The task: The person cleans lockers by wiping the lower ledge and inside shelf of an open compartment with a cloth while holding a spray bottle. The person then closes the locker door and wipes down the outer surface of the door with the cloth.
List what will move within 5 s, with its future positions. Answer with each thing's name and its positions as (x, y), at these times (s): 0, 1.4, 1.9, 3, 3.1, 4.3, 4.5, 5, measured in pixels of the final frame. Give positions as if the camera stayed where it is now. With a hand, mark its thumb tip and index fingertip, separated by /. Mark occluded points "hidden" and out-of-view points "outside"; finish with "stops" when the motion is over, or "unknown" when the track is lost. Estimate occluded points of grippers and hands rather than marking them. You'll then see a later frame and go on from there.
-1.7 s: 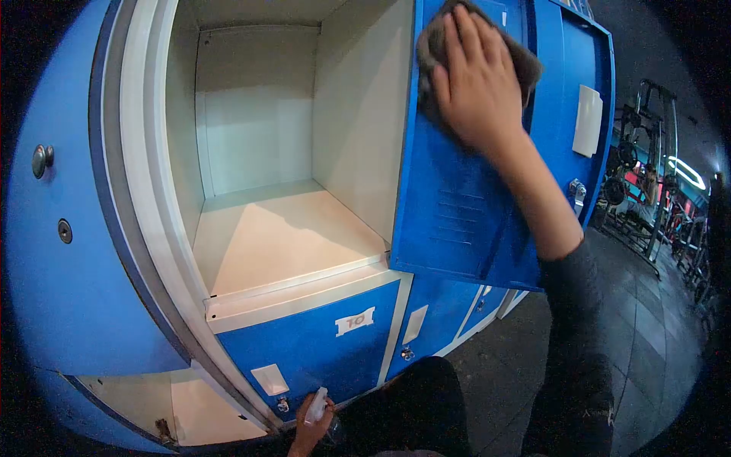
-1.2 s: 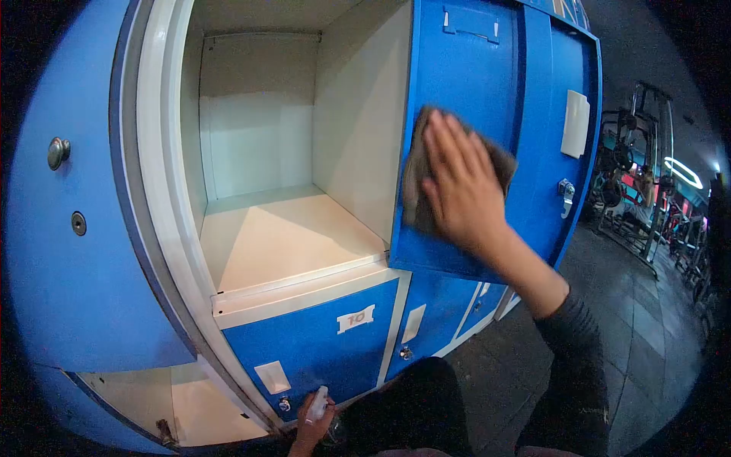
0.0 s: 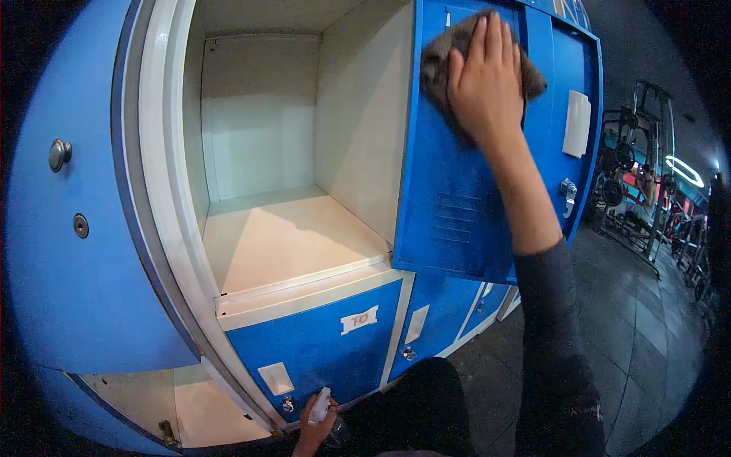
gray-brown cleaning cloth: (477, 75) (444, 273) (475, 277) (438, 276) (423, 275) (473, 282) (433, 277) (470, 285)
right hand: (451, 50)/(481, 17) (431, 292)/(428, 261) (454, 290)/(453, 267) (423, 286)/(428, 259) (403, 281)/(406, 257) (463, 295)/(464, 265) (420, 276)/(424, 257) (457, 298)/(464, 267)

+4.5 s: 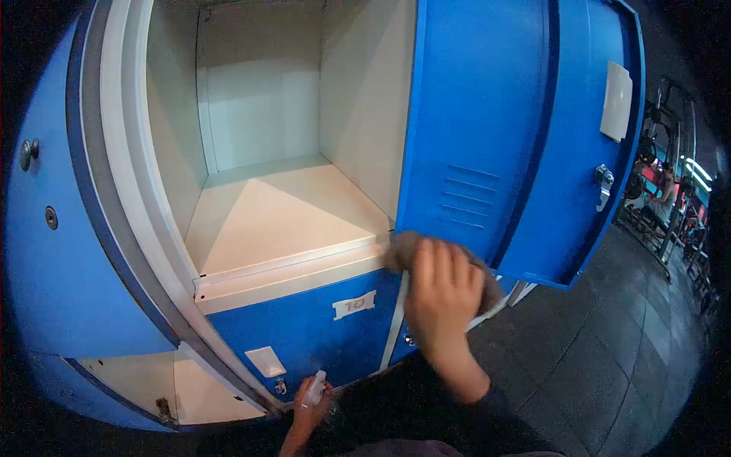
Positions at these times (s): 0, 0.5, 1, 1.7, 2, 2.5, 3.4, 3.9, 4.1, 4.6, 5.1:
gray-brown cleaning cloth: (439, 265) (481, 278) (432, 264) (428, 260) (475, 272) (428, 261) (454, 267) (427, 263) (455, 267) (552, 306) (594, 303)
clear spray bottle with white nozzle: (320, 396) (320, 397) (320, 397) (320, 397) (320, 397) (319, 397) (318, 398) (322, 401) (324, 401) (438, 358) (408, 383)
left hand: (326, 387)/(324, 378) (326, 387)/(323, 378) (329, 389)/(322, 376) (327, 389)/(322, 374) (328, 390)/(323, 373) (328, 390)/(323, 378) (329, 389)/(323, 378) (330, 390)/(327, 384) (331, 395)/(326, 380) (454, 352)/(456, 265) (420, 380)/(425, 338)
right hand: (423, 263)/(430, 241) (465, 291)/(476, 257) (413, 269)/(415, 244) (406, 263)/(409, 237) (461, 286)/(470, 246) (410, 267)/(411, 237) (446, 280)/(447, 243) (402, 261)/(409, 232) (440, 278)/(438, 246) (573, 304)/(567, 282) (586, 292)/(625, 244)

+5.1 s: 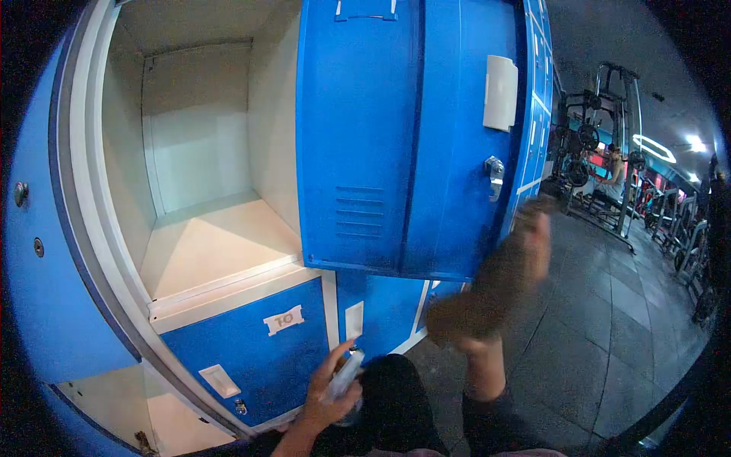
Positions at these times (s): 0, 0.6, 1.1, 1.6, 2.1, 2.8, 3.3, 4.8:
gray-brown cleaning cloth: (491, 286) (433, 31) (415, 209) (435, 35) (418, 219) (429, 93) (421, 187) (428, 67)
clear spray bottle with white nozzle: (344, 386) (326, 402) (329, 405) (327, 409) stops
left hand: (356, 383)/(351, 343) (336, 402)/(328, 380) (340, 405)/(334, 385) (338, 406)/(330, 387) (335, 409)/(330, 390) (338, 411)/(334, 390) stops
right hand: (477, 276)/(518, 224) (411, 7)/outside (394, 229)/(412, 175) (414, 15)/outside (398, 241)/(404, 191) (405, 94)/(429, 43) (397, 193)/(416, 142) (407, 52)/(439, 13)

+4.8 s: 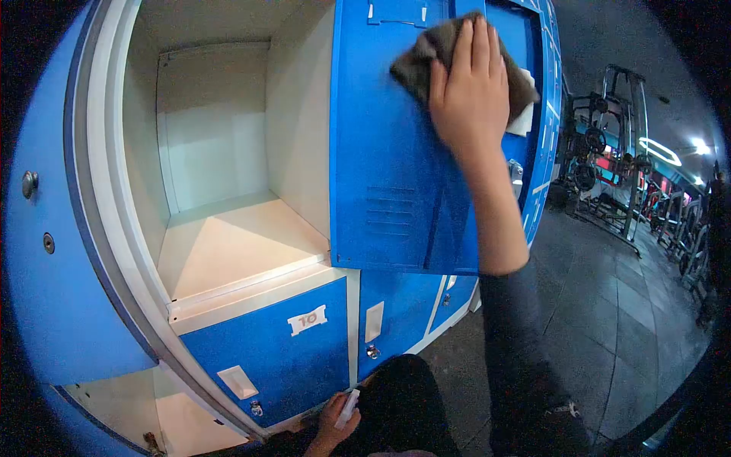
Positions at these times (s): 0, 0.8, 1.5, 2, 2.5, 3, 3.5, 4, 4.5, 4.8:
gray-brown cleaning cloth: (460, 74) (461, 50) (445, 234) (479, 48) (492, 142) (511, 75) (515, 59) (510, 96) (509, 75) (512, 110)
right hand: (440, 59)/(471, 23) (448, 29)/outside (426, 242)/(445, 198) (469, 19)/(495, 1) (483, 126)/(496, 97) (504, 50)/(521, 31) (506, 30)/(521, 13) (506, 72)/(528, 55) (502, 52)/(499, 21) (505, 93)/(492, 55)

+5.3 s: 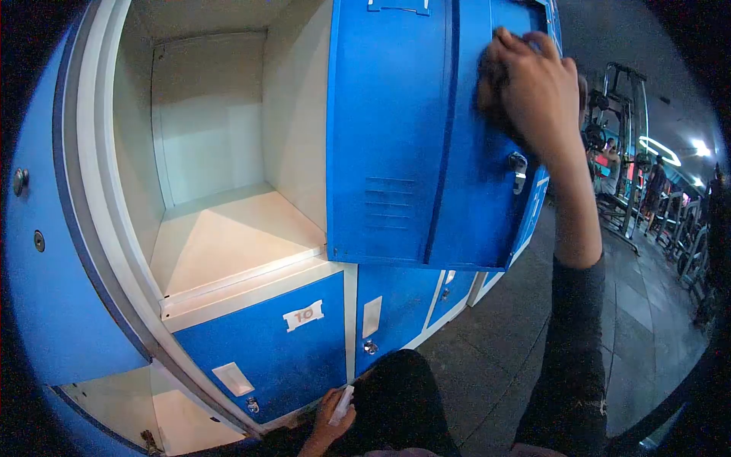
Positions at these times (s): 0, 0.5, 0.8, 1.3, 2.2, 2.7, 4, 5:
gray-brown cleaning cloth: (516, 89) (471, 281) (496, 230) (488, 276) (475, 284) (486, 239) (486, 275) (475, 280)
right hand: (511, 68)/(499, 47) (470, 275)/(479, 240) (498, 226)/(510, 190) (490, 263)/(503, 235) (472, 289)/(473, 254) (486, 247)/(478, 202) (476, 272)/(487, 259) (469, 291)/(475, 264)

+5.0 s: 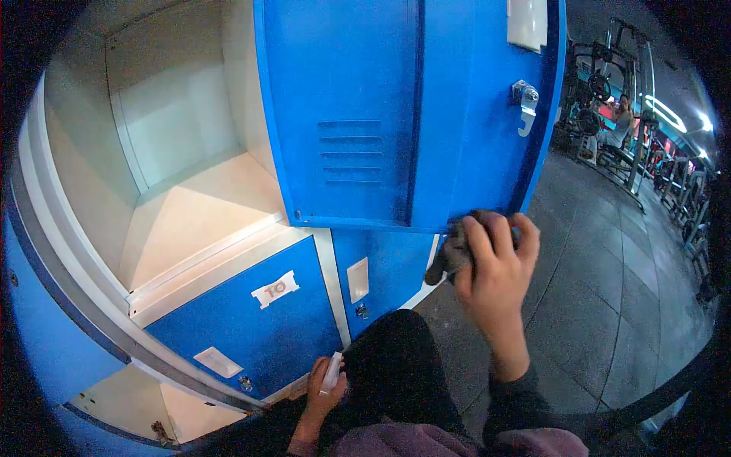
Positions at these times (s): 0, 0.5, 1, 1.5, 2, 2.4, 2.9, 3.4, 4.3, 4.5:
gray-brown cleaning cloth: (471, 242) (451, 245) (473, 241) (478, 249) (456, 258) (462, 314) (289, 309) (156, 317) (180, 303) (239, 280)
clear spray bottle with white nozzle: (333, 378) (334, 377) (332, 378) (332, 379) (337, 375) (277, 358) (267, 373) (292, 402) (310, 396) (309, 397)
left hand: (341, 375)/(337, 361) (341, 372)/(337, 359) (342, 374)/(337, 360) (342, 375)/(339, 362) (343, 373)/(338, 359) (290, 349)/(251, 313) (278, 367)/(241, 340) (305, 403)/(282, 381) (318, 399)/(303, 378) (319, 397)/(305, 376)
right hand: (464, 256)/(469, 222) (449, 250)/(456, 219) (473, 246)/(482, 217) (487, 247)/(494, 221) (476, 256)/(472, 221) (481, 302)/(501, 271) (285, 317)/(277, 269) (171, 336)/(128, 308) (187, 320)/(161, 282) (248, 288)/(224, 246)

